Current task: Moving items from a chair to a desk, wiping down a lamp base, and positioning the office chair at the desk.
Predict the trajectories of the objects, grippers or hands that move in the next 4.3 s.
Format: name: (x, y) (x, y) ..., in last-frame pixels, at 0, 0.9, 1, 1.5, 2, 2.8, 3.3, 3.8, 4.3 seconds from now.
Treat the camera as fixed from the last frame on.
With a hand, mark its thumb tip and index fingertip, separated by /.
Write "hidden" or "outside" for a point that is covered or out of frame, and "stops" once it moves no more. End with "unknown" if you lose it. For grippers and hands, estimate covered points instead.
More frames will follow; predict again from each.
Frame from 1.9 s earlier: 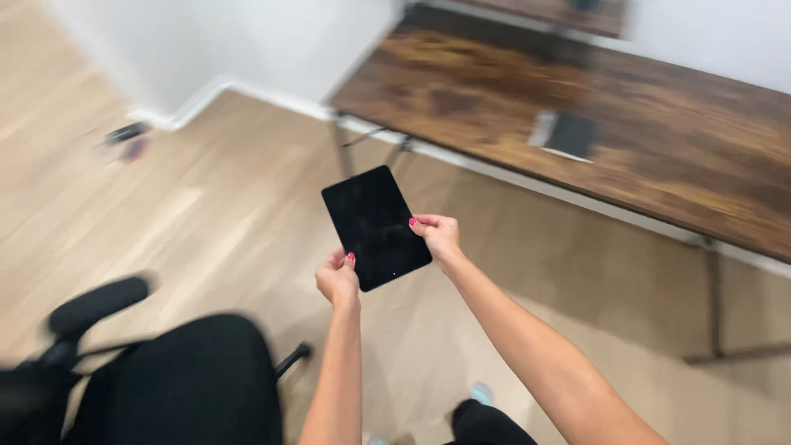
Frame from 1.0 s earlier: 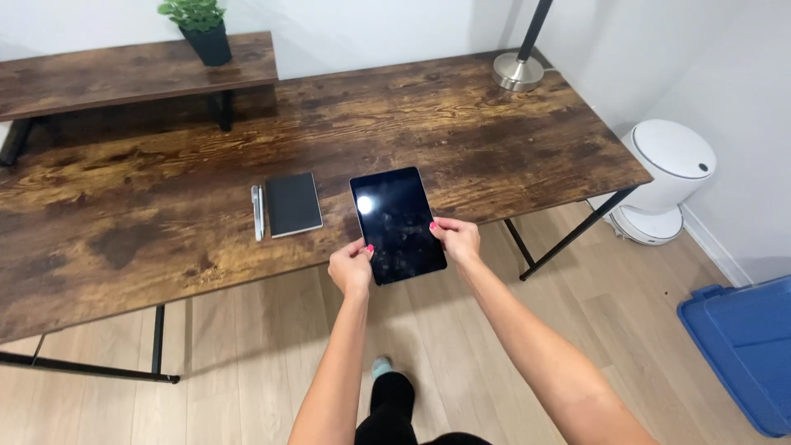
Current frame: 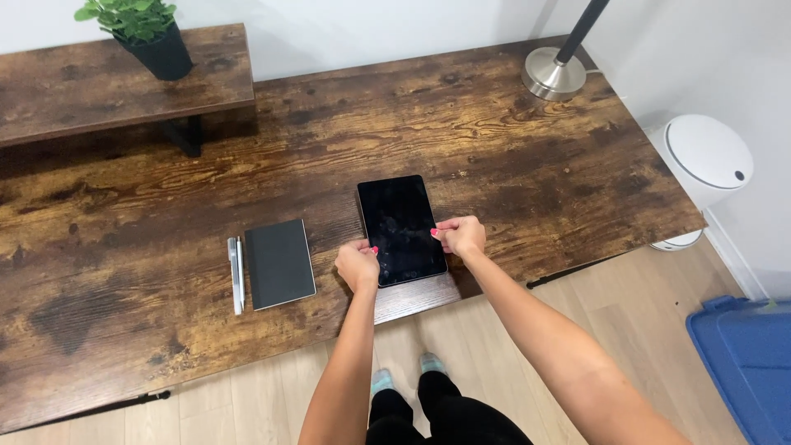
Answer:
black tablet: (402, 230) (403, 227) (404, 227) (403, 227) (404, 227) (404, 228) (418, 228) (418, 228) hidden
left hand: (369, 252)/(370, 245) (372, 250)/(370, 244) (371, 250)/(370, 244) (373, 247)/(371, 241) (377, 249)/(374, 245) (372, 251)/(376, 249) (407, 212)/(414, 214) (739, 324)/(742, 336) outside
right hand: (434, 234)/(435, 224) (436, 227)/(436, 219) (437, 227)/(436, 220) (436, 228)/(434, 220) (438, 229)/(435, 222) (437, 229)/(438, 223) (487, 214)/(481, 217) (670, 300)/(659, 295) outside

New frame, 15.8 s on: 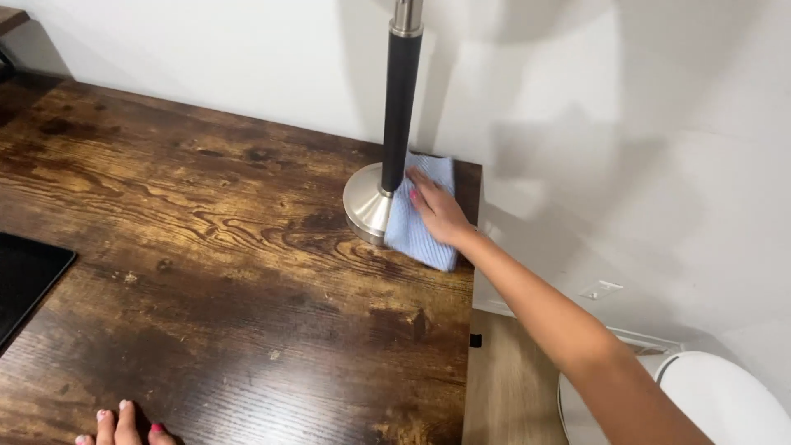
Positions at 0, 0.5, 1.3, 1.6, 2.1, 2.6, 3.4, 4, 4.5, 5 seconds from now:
blue and white patterned cloth: (421, 211) (423, 223) (347, 207) (371, 229) (421, 201) (405, 200) (348, 126) (357, 181) (348, 30) (351, 66)
right hand: (411, 194)/(406, 172) (400, 231)/(411, 177) (338, 206)/(337, 183) (385, 249)/(348, 237) (413, 176)/(406, 169) (417, 153)/(394, 163) (387, 88)/(382, 70) (365, 176)/(386, 158) (375, 11)/(391, 22) (377, 34)/(366, 30)

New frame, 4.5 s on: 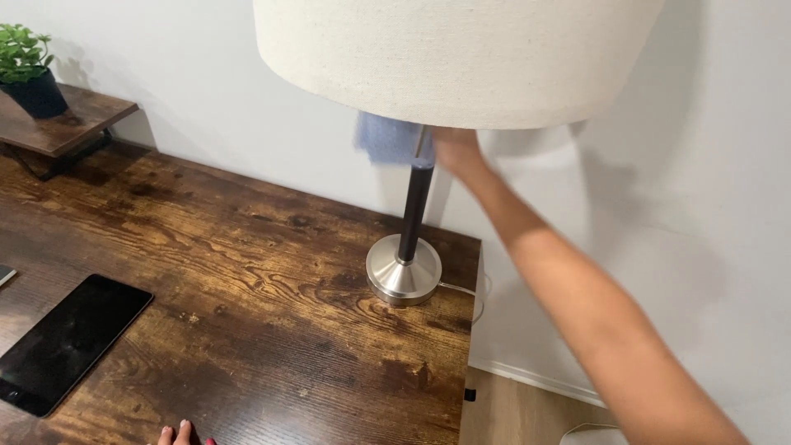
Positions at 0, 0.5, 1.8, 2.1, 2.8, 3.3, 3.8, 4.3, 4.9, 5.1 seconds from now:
blue and white patterned cloth: (392, 137) (393, 164) (373, 268) (376, 263) (402, 236) (427, 290) (375, 252) (402, 288) (409, 231) (386, 234)
right hand: (413, 128)/(424, 132) (415, 146)/(406, 139) (370, 295)/(369, 262) (366, 283)/(356, 262) (411, 241)/(405, 239) (410, 305)/(412, 271) (355, 257)/(365, 239) (420, 303)/(383, 296) (421, 236)/(420, 236) (420, 232)/(424, 236)

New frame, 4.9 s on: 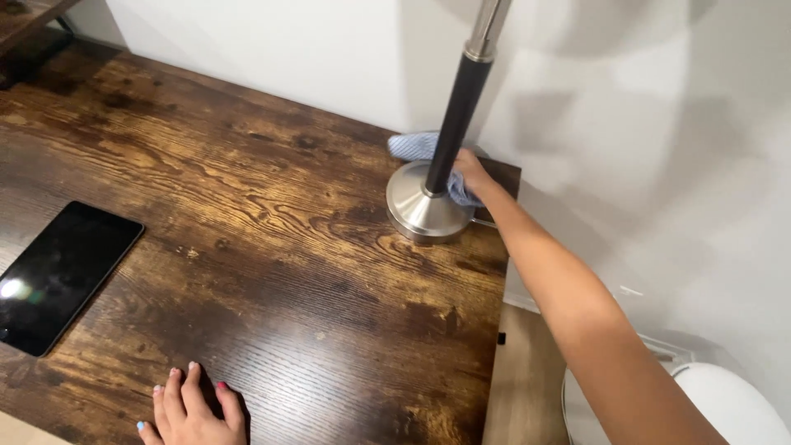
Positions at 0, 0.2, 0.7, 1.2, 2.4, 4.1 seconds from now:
blue and white patterned cloth: (433, 158) (405, 161) (443, 165) (469, 205) (402, 167) outside
left hand: (218, 385)/(194, 368) (219, 385)/(194, 369) (219, 386)/(195, 369) (216, 386)/(193, 369) (219, 386)/(194, 367) outside
right hand: (446, 164)/(445, 164) (445, 159)/(449, 164) (458, 162)/(462, 176) (469, 196)/(464, 197) (392, 172)/(410, 166) outside

